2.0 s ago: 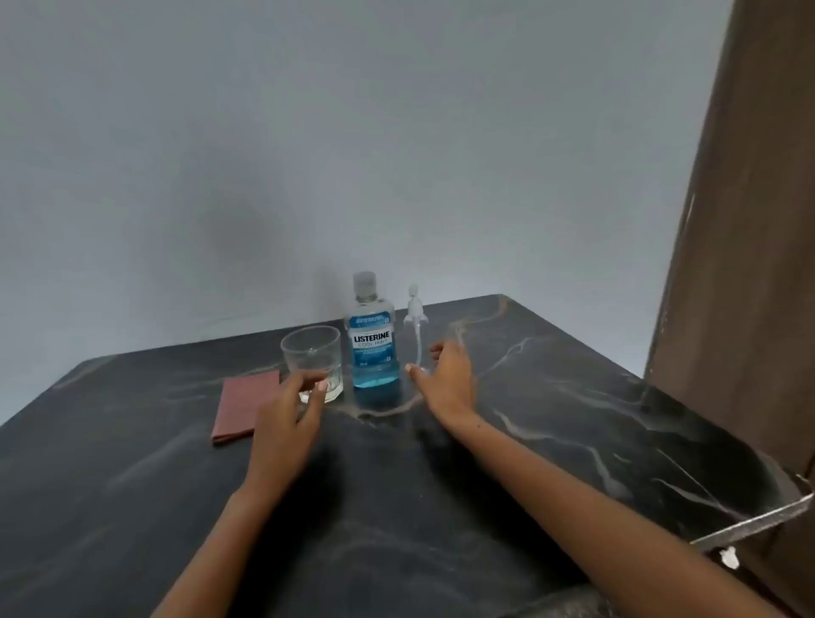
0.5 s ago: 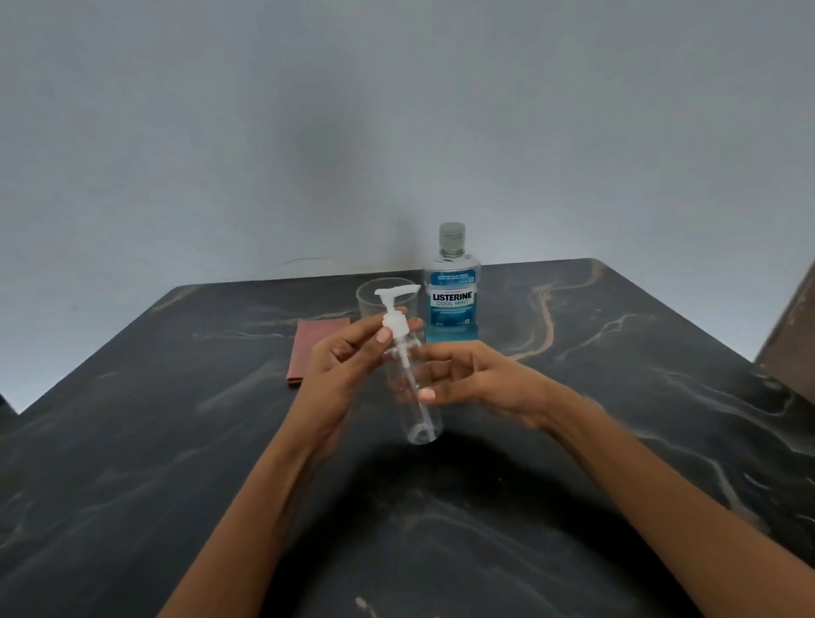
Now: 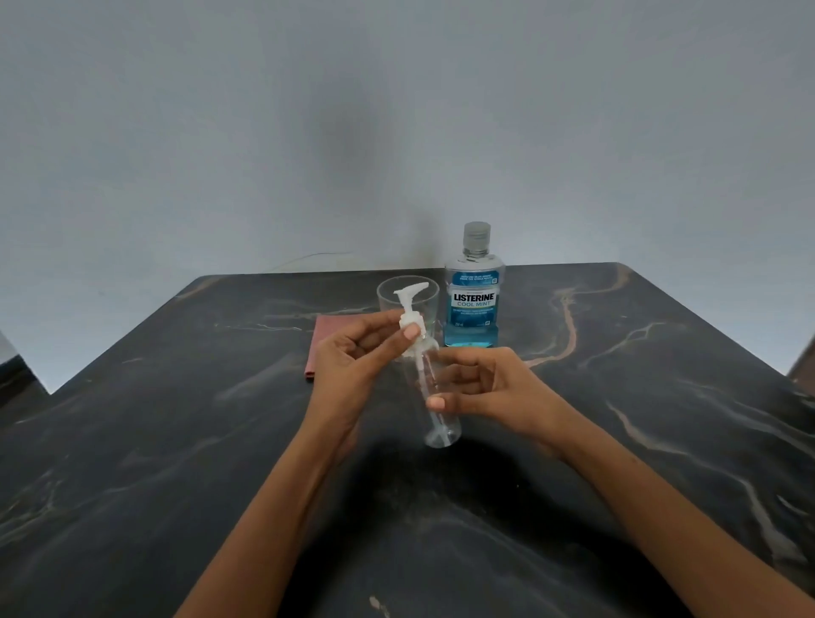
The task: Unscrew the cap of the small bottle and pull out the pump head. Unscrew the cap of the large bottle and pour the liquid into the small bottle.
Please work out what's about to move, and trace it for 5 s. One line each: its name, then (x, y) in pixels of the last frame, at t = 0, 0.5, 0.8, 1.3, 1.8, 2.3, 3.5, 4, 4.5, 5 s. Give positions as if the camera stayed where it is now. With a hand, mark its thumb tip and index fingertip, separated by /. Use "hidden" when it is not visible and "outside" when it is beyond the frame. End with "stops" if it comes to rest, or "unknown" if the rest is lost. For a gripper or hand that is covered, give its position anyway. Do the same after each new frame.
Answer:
small clear plastic bottle: (432, 395) (437, 392) (431, 394) (434, 393) (443, 395) (446, 388) (409, 398) (407, 403) (430, 413) (430, 413)
white pump head with tube: (413, 325) (421, 325) (414, 326) (419, 328) (407, 285) (350, 220) (369, 405) stops
left hand: (413, 336)/(411, 312) (409, 329)/(421, 311) (417, 333)/(416, 310) (407, 335)/(418, 312) (416, 280)/(410, 276) (352, 209)/(355, 218) (387, 394)/(364, 394) (389, 389)/(365, 392) (363, 329)/(363, 342) (400, 293)/(401, 299)
right hand: (430, 408)/(420, 355) (435, 407)/(426, 360) (431, 408)/(420, 361) (433, 409)/(424, 364) (435, 416)/(433, 366) (440, 414)/(444, 368) (407, 417)/(418, 370) (416, 443)/(414, 375) (498, 354)/(506, 330) (446, 303)/(498, 262)

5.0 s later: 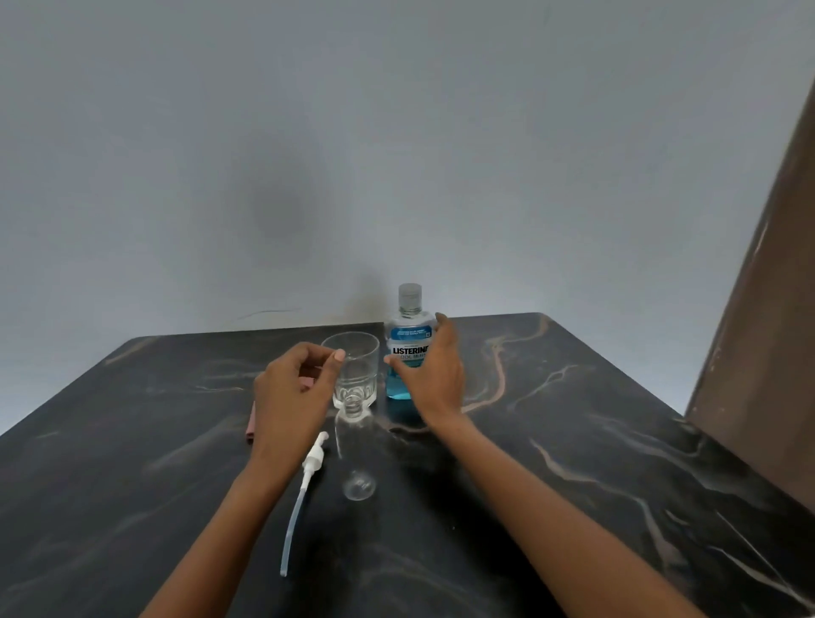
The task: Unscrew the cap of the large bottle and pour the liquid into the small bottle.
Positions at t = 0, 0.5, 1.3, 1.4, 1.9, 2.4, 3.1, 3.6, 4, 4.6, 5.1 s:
Listerine mouthwash bottle: (410, 350) (414, 357) (440, 419) (441, 419) (438, 419) (438, 419) (437, 418) (437, 418) (437, 418) (433, 420) (429, 415)
translucent mouthwash cap: (410, 296) (415, 300) (445, 347) (446, 348) (442, 342) (439, 337) (505, 421) (500, 480) stops
left hand: (339, 350)/(341, 356) (350, 346)/(350, 353) (444, 348)/(448, 319) (448, 347)/(448, 317) (459, 343)/(443, 309) (463, 329)/(440, 308) (457, 404)/(445, 384) (343, 367)/(348, 355) (357, 415)/(347, 378) (365, 443)/(350, 391) (373, 429)/(357, 409)
right hand: (386, 356)/(430, 318) (389, 369)/(437, 319) (430, 436)/(466, 366) (433, 435)/(467, 369) (431, 434)/(465, 372) (427, 432)/(478, 363) (491, 435)/(495, 411) (469, 469)/(489, 420) (440, 428)/(479, 342) (437, 417)/(450, 364) (431, 408)/(426, 354)

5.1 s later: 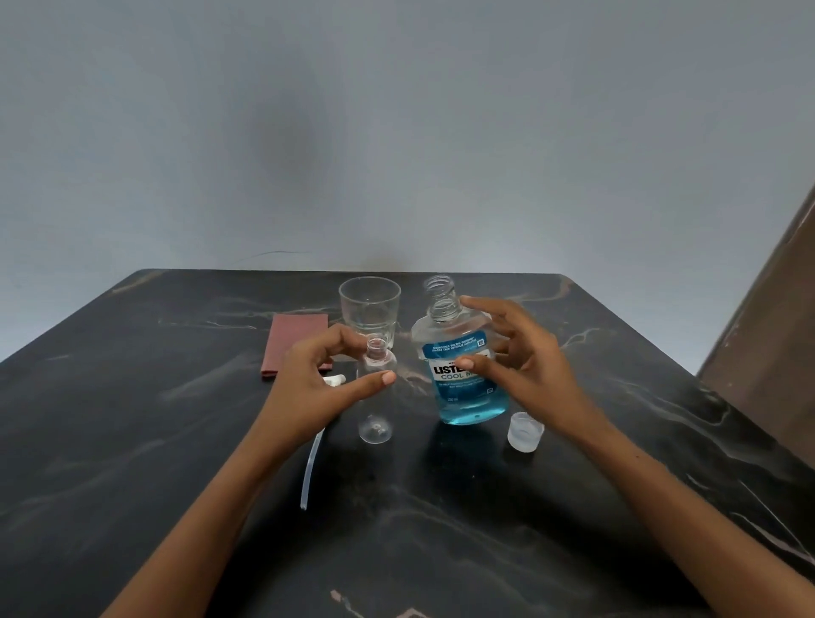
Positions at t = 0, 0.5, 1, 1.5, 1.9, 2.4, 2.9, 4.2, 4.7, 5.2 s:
Listerine mouthwash bottle: (458, 364) (466, 353) (473, 349) (476, 342) (476, 340) (477, 335) (478, 332) stops
right hand: (462, 357)/(461, 300) (457, 344)/(422, 293) (463, 341)/(418, 303) (463, 335)/(415, 301) (460, 333)/(410, 302) (460, 329)/(409, 302) (461, 325)/(409, 300) (463, 326)/(411, 302) (463, 331)/(406, 310) (460, 329)/(402, 309)

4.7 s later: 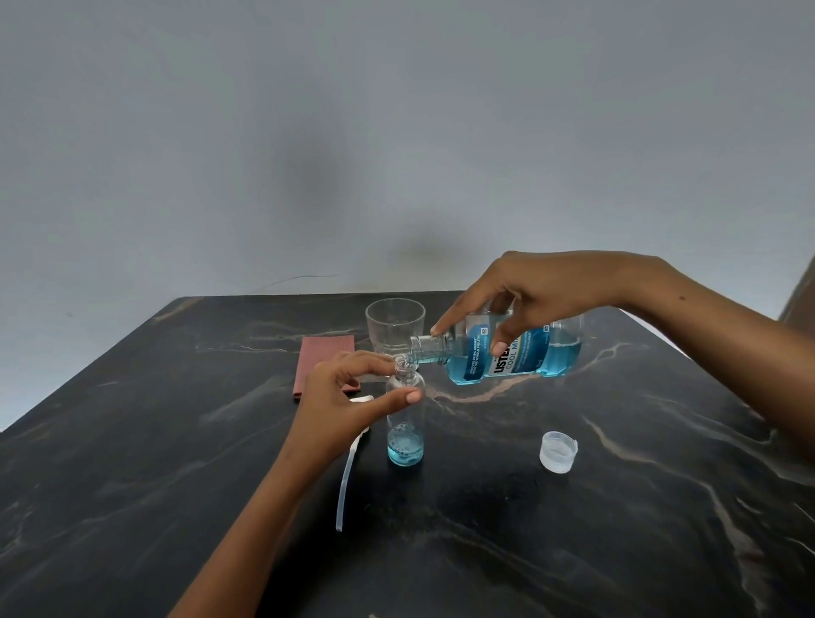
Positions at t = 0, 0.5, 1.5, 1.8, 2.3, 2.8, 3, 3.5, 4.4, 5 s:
right hand: (491, 352)/(433, 332) (488, 349)/(430, 331) (490, 346)/(433, 329) (489, 345)/(432, 328) (488, 341)/(430, 325) (485, 333)/(430, 317) stops

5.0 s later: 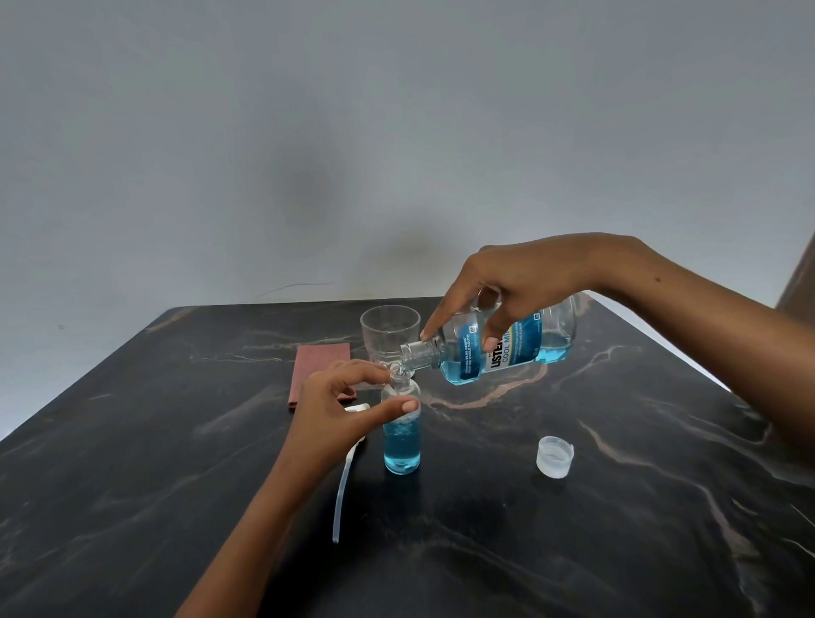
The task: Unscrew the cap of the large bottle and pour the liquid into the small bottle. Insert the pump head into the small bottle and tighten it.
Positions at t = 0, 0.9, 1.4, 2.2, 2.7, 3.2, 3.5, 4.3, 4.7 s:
Listerine mouthwash bottle: (499, 340) (497, 340) (498, 339) (498, 340) (498, 364) (486, 379) (475, 394) (482, 393) (482, 393)
left hand: (412, 399)/(400, 377) (413, 401)/(402, 377) (413, 401)/(402, 377) (414, 403)/(402, 377) (417, 401)/(403, 380) (416, 400)/(405, 380) (415, 400)/(405, 380) (412, 398)/(401, 376) (394, 377)/(395, 361)
right hand: (477, 338)/(422, 324) (477, 339)/(421, 325) (479, 341)/(421, 328) (478, 340)/(421, 327) (487, 354)/(434, 331) (495, 367)/(486, 304) (485, 390)/(484, 338) (546, 410)/(551, 366) (432, 482)/(439, 434)

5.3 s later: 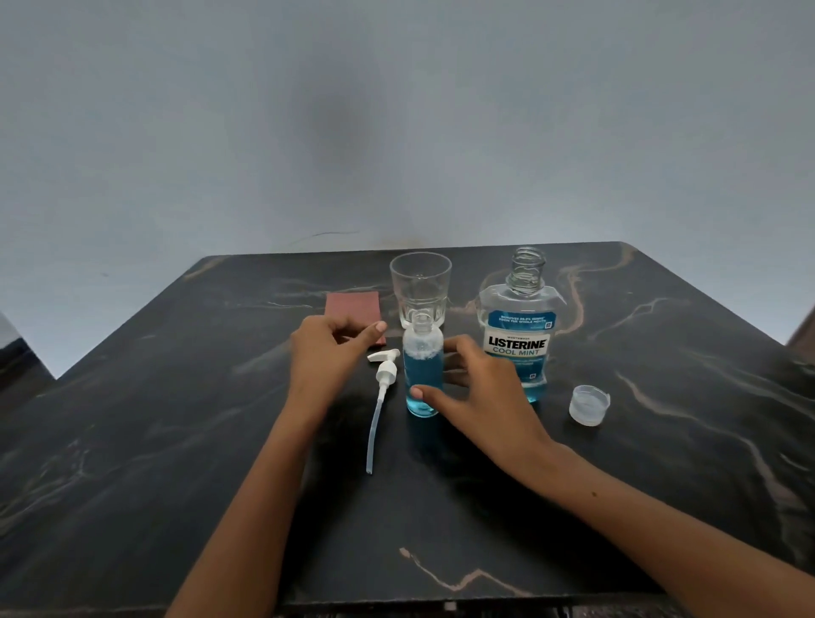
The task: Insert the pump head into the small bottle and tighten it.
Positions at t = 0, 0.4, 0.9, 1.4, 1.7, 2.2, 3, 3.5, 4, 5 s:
small clear plastic bottle: (423, 367) (430, 384) (430, 385) (431, 386) (431, 386) (430, 385) (430, 386) (429, 386) (411, 383) (410, 384)
white pump head with tube: (386, 373) (385, 372) (391, 371) (364, 251) (356, 179) (397, 175) (440, 329) (439, 329) (414, 327) (416, 327)
left hand: (384, 324)/(381, 335) (399, 342)/(381, 349) (403, 365)/(392, 360) (364, 245)/(349, 230) (351, 181)/(334, 167) (390, 182)/(373, 168) (425, 327)/(409, 292) (430, 333)/(428, 306) (418, 326)/(413, 301) (430, 335)/(408, 314)
right hand: (408, 388)/(429, 345) (415, 409)/(430, 362) (418, 410)/(431, 366) (418, 410)/(430, 362) (417, 410)/(431, 360) (417, 409)/(433, 359) (416, 409)/(434, 362) (414, 407)/(429, 359) (396, 406)/(413, 356) (396, 405)/(413, 357)

